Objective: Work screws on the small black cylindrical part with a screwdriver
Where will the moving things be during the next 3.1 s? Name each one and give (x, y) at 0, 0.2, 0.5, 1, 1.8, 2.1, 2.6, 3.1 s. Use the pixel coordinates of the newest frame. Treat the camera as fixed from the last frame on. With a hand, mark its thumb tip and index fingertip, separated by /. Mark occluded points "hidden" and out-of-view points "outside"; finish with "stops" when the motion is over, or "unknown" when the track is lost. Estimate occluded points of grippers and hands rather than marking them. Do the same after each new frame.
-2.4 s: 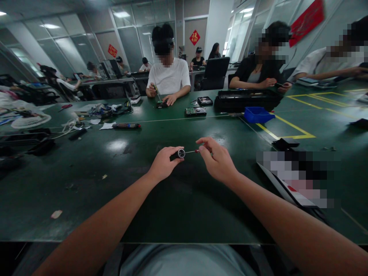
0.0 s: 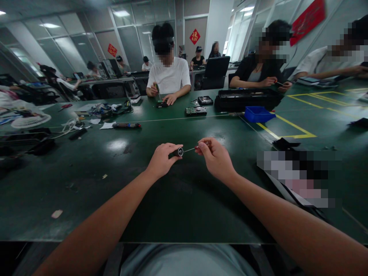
thin red-handled screwdriver: (197, 147) (198, 146) (197, 147) (196, 146) (199, 147) (200, 147) (201, 146) (204, 142)
black cylindrical part with silver rim: (177, 153) (177, 152) (177, 153) (177, 152) (178, 155) (177, 155) (168, 144) (176, 149)
small round end insert: hidden hidden hidden hidden (182, 154) (184, 153) (194, 158) (194, 158)
left hand: (180, 157)/(183, 146) (181, 157)/(183, 145) (180, 157)/(183, 146) (182, 157)/(183, 145) (181, 159)/(184, 148) (181, 159)/(183, 149) (173, 145)/(172, 139) (183, 150)/(182, 148)
right hand: (199, 143)/(197, 145) (201, 143)/(199, 144) (200, 144)/(198, 145) (199, 146)/(197, 145) (202, 144)/(200, 145) (202, 143)/(200, 145) (202, 142)/(201, 144) (209, 139)/(206, 140)

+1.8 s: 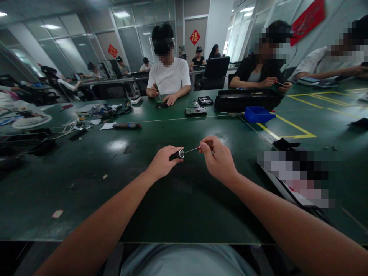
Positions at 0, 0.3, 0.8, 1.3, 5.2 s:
black cylindrical part with silver rim: (178, 155) (176, 155) (168, 144) (176, 149) hidden
small round end insert: (182, 154) (183, 153) (194, 158) (194, 158) hidden
left hand: (181, 159)/(184, 148) (181, 159)/(183, 149) (172, 145)/(172, 139) (183, 150)/(182, 148) unknown
right hand: (201, 144)/(200, 145) (202, 143)/(200, 145) (202, 142)/(200, 145) (208, 139)/(205, 141) (205, 141)/(202, 143)

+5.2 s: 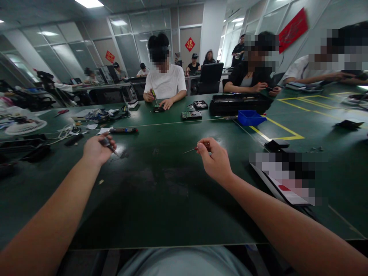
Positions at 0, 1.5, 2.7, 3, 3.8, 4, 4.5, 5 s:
thin red-handled screwdriver: (196, 148) (194, 149) (192, 153) (192, 153) (191, 154) (191, 154) (193, 149) (197, 148)
right hand: (199, 144)/(197, 146) (198, 146)/(196, 145) (190, 151)/(197, 155) (190, 153)/(192, 151) (194, 151)/(186, 149) (196, 153)/(188, 146) (197, 146)/(195, 146) (203, 139)/(200, 145)

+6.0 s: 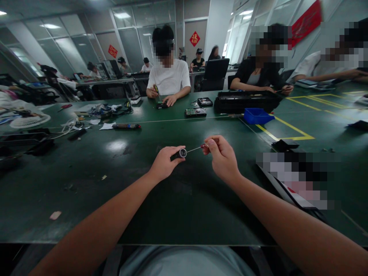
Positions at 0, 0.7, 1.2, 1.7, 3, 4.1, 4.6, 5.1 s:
right hand: (209, 140)/(205, 143) (199, 145)/(202, 150) (203, 147)/(199, 149) (203, 146)/(196, 145) (209, 139)/(204, 143) (199, 148)/(195, 150) (200, 147)/(195, 146) (201, 145)/(197, 148)

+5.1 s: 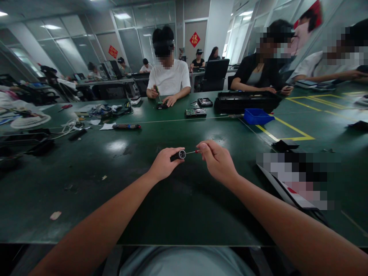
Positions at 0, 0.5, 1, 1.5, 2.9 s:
thin red-handled screwdriver: (197, 151) (199, 146) (203, 146) (202, 146) (204, 148)
black cylindrical part with silver rim: (178, 156) (178, 154) (178, 155) (172, 148) (181, 157)
small round end insert: hidden (182, 152) (189, 161) (189, 161) hidden
left hand: (183, 160)/(185, 148) (182, 157)/(184, 146) (181, 158)/(184, 148) (178, 151)/(177, 143) (185, 161)/(183, 158)
right hand: (201, 145)/(197, 148) (207, 139)/(202, 143) (210, 138)/(206, 142) (205, 141)/(204, 144) (203, 141)/(204, 146)

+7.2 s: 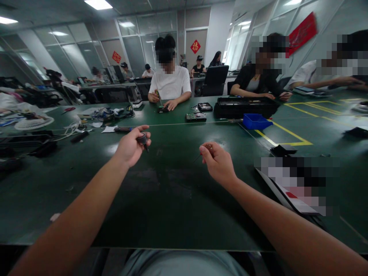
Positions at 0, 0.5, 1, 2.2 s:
thin red-handled screwdriver: (203, 156) (201, 157) (198, 151) (198, 150)
black cylindrical part with silver rim: (142, 140) (177, 157) stops
left hand: (144, 135)/(148, 128) (179, 162)/(182, 150) (181, 162)/(184, 153) (182, 161)/(184, 150)

